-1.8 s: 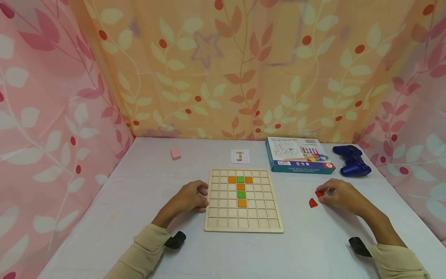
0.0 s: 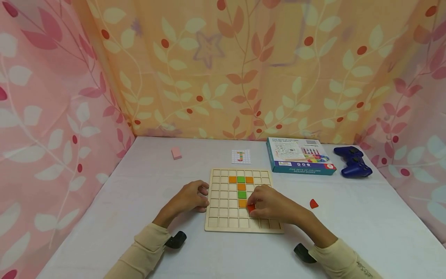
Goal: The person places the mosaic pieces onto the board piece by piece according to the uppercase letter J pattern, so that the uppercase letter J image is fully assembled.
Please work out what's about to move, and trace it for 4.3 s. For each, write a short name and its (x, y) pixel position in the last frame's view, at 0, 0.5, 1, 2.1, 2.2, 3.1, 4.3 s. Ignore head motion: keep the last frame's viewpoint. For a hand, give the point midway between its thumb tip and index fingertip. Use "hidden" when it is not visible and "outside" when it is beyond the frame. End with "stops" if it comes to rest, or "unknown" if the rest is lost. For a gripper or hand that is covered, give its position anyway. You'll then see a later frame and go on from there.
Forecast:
red quarter-circle mosaic piece: (252, 208) (244, 211) stops
red quarter-circle mosaic piece: (314, 204) (314, 204) (314, 204) hidden hidden (313, 203) (244, 206)
right hand: (247, 212) (240, 214) (241, 214) (298, 205) (302, 205) (309, 206) (242, 210)

